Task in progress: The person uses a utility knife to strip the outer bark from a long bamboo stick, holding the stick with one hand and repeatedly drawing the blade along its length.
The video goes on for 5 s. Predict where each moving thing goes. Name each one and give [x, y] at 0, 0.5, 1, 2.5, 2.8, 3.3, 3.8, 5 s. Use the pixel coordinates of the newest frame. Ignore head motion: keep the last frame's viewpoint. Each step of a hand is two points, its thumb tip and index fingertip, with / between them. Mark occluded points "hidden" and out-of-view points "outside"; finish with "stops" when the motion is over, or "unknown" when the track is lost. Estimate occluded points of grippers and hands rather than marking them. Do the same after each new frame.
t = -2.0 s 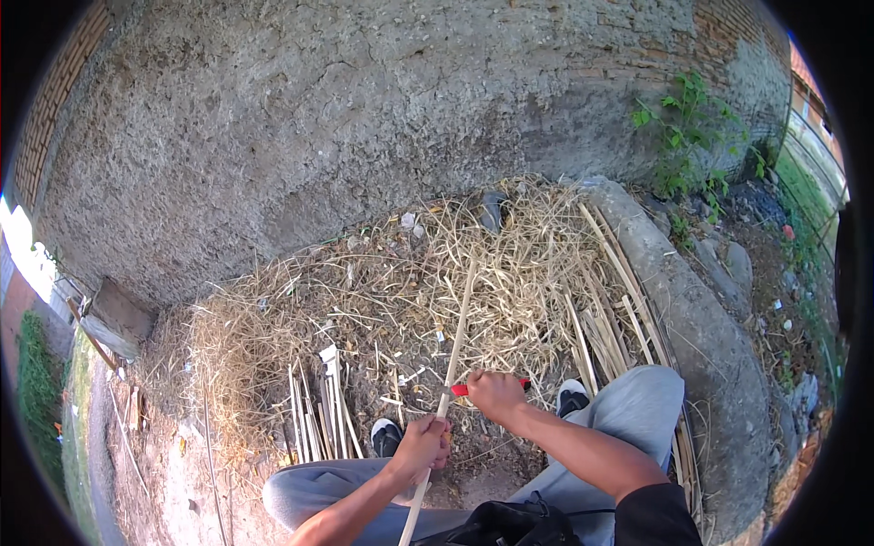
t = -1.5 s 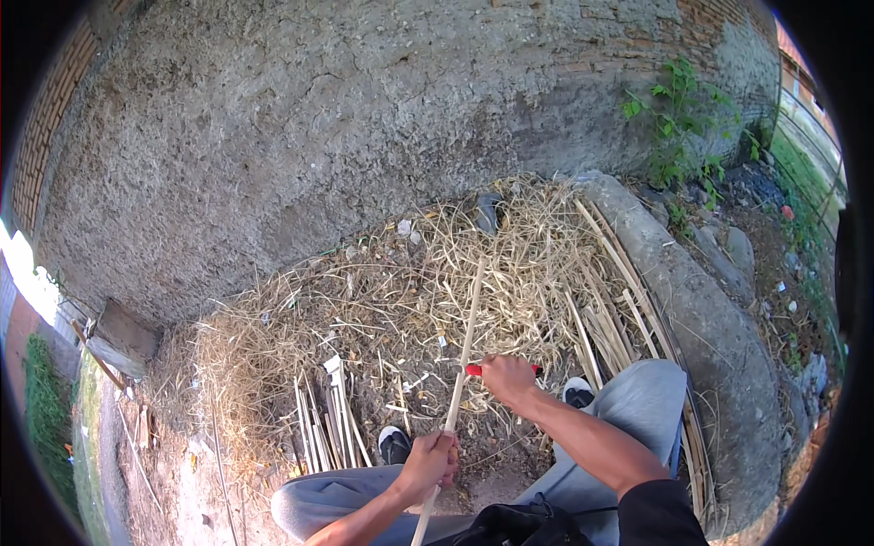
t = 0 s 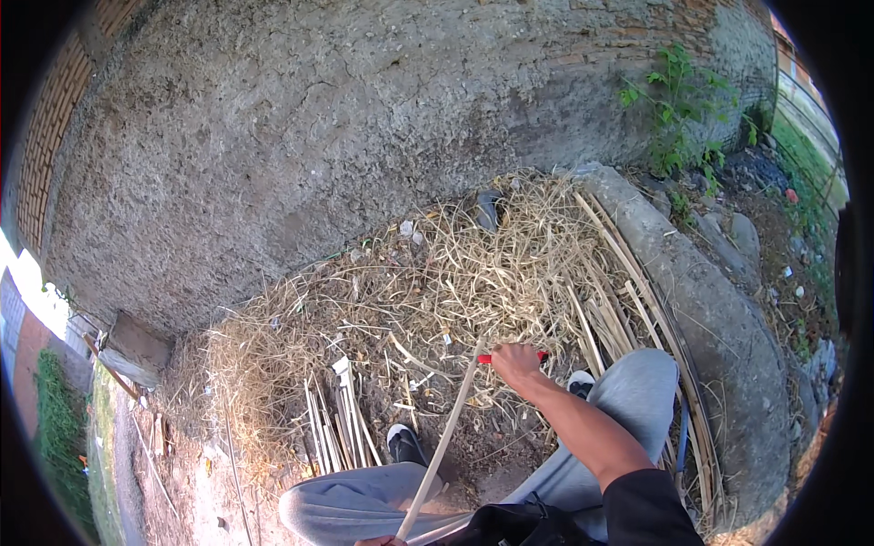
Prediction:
long bamboo strip: [440, 452] [426, 462] [371, 438] [398, 426] [402, 431] [400, 434] [392, 439] [448, 386]
red utility knife: [507, 358] [516, 360] [528, 340] [528, 324] [531, 323] [531, 324] [544, 319] [498, 346]
left hand: [400, 543]/outside outside [307, 541]/outside [309, 514]/[304, 503] [311, 514]/[308, 503] [313, 513]/[311, 504] [322, 501]/[318, 494] [439, 414]/[438, 415]
right hand: [505, 360]/[505, 361] [518, 361]/[518, 362] [522, 352]/[528, 352] [500, 310]/[495, 309] [504, 300]/[508, 312] [508, 297]/[512, 311] [520, 292]/[521, 299] [470, 336]/[461, 345]

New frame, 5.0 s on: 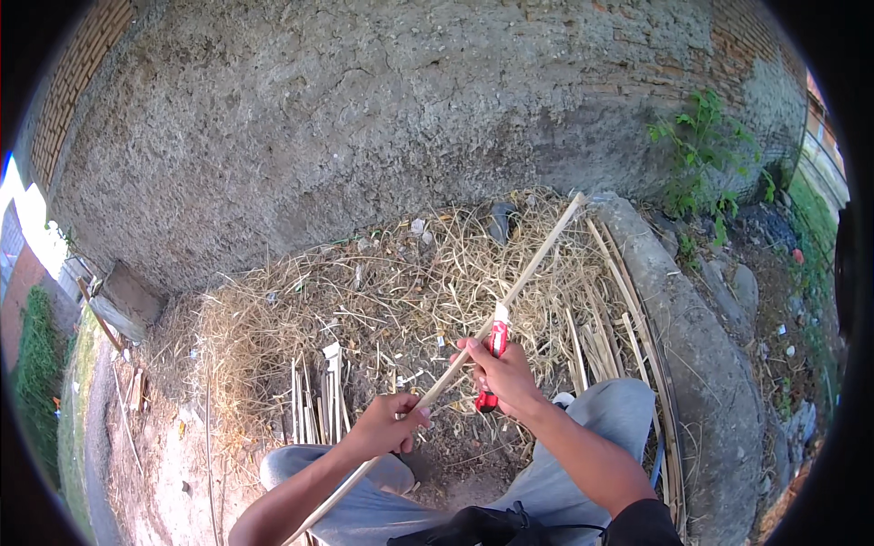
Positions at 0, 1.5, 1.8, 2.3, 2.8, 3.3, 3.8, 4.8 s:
long bamboo strip: [440, 386] [441, 357] [420, 349] [441, 353] [429, 352] [437, 353] [443, 361] [412, 351]
red utility knife: [494, 355] [486, 351] [487, 355] [485, 364] stops
left hand: [427, 413]/[425, 413] [421, 390]/[437, 385] [407, 384]/[426, 379] [422, 391]/[441, 388] [416, 387]/[434, 384] [422, 391]/[441, 388] [423, 395]/[443, 392] [400, 381]/[420, 377]
right hand: [470, 341]/[458, 349] [460, 348]/[462, 336] [477, 358]/[453, 346] [477, 364]/[461, 357] [478, 376]/[471, 373] [476, 380]/[467, 378] [473, 375]/[469, 379] [476, 336]/[450, 334]

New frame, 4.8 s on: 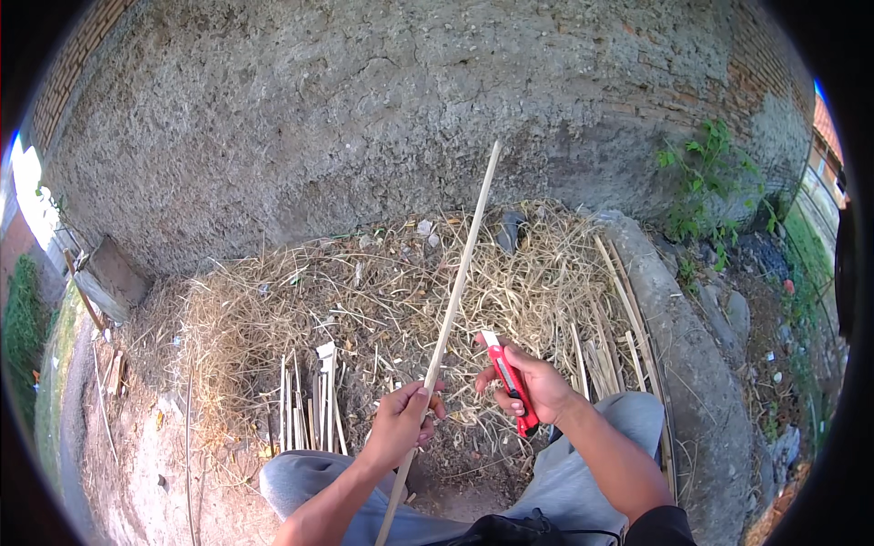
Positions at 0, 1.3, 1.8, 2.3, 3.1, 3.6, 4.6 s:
long bamboo strip: [437, 359] [442, 363] [442, 363] [450, 367] [453, 370] [456, 370] [457, 365]
red utility knife: [509, 381] [515, 377] [515, 377] [518, 371] [492, 373] [491, 379] [490, 370]
left hand: [423, 391]/[443, 388] [428, 394]/[447, 391] [429, 393]/[447, 391] [436, 397]/[452, 397] [442, 400]/[454, 407] [445, 401]/[455, 408] [444, 406]/[451, 415]
right hand: [509, 347]/[479, 343] [514, 345]/[491, 329] [517, 342]/[490, 341] [517, 340]/[491, 356] [486, 377]/[484, 360] [480, 384]/[486, 375] [477, 371]/[486, 363]

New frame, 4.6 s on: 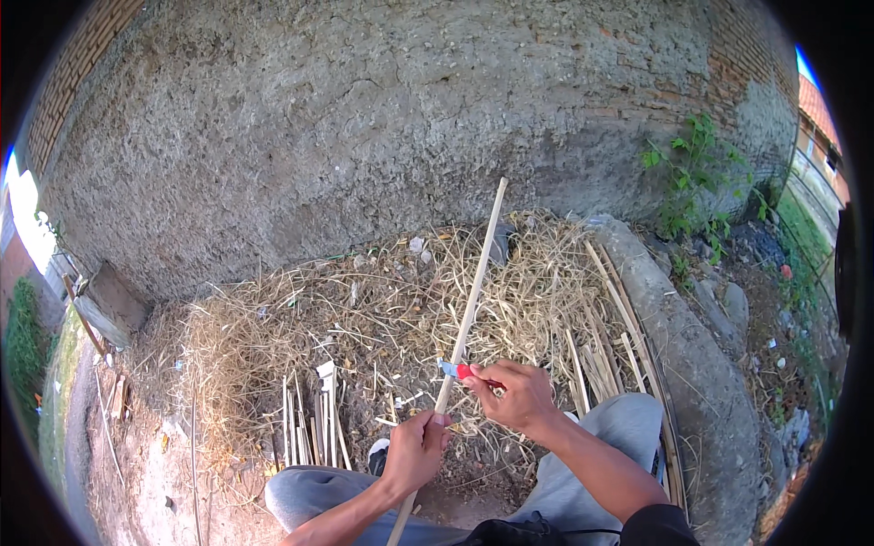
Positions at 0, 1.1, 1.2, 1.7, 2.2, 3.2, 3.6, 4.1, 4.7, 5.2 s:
long bamboo strip: [449, 377] [465, 384] [460, 394] [443, 425] [404, 416] [447, 429] [433, 424] [411, 380] [440, 383] [441, 387]
red utility knife: [481, 379] [518, 323] [522, 317] [527, 320] [562, 304] [537, 318] [556, 313] [514, 334] [482, 375] [480, 384]
left hand: [438, 417]/[446, 425] [406, 503]/[407, 512] [392, 527]/[393, 534] outside outside outside outside [378, 446]/[392, 455] [429, 402]/[442, 414] [431, 407]/[447, 417]
right hand: [468, 382]/[476, 374] [511, 322]/[519, 325] [513, 316]/[520, 319] [519, 320]/[527, 323] [556, 299]/[555, 310] [525, 306]/[528, 307] [540, 297]/[534, 302] [512, 324]/[516, 325] [473, 379]/[473, 366] [468, 386]/[476, 381]

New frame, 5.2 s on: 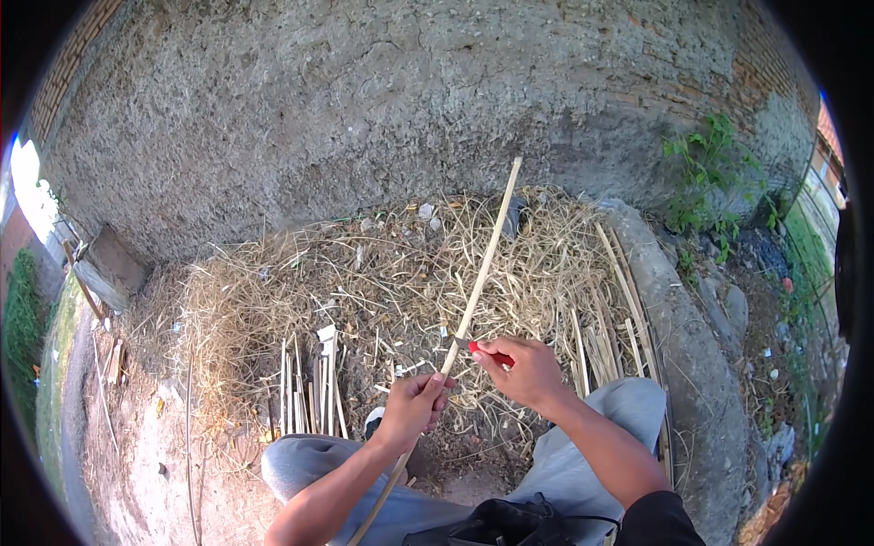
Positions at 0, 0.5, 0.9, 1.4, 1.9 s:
red utility knife: [492, 355] [495, 359] [495, 362] [488, 360] [512, 326]
left hand: [440, 376]/[455, 387] [445, 382]/[461, 394] [452, 388]/[455, 394] [447, 390]/[447, 399] [446, 394]/[447, 402]
right hand: [479, 357]/[487, 352] [485, 364]/[495, 364] [485, 366]/[497, 366] [478, 364]/[490, 363] [502, 329]/[506, 334]

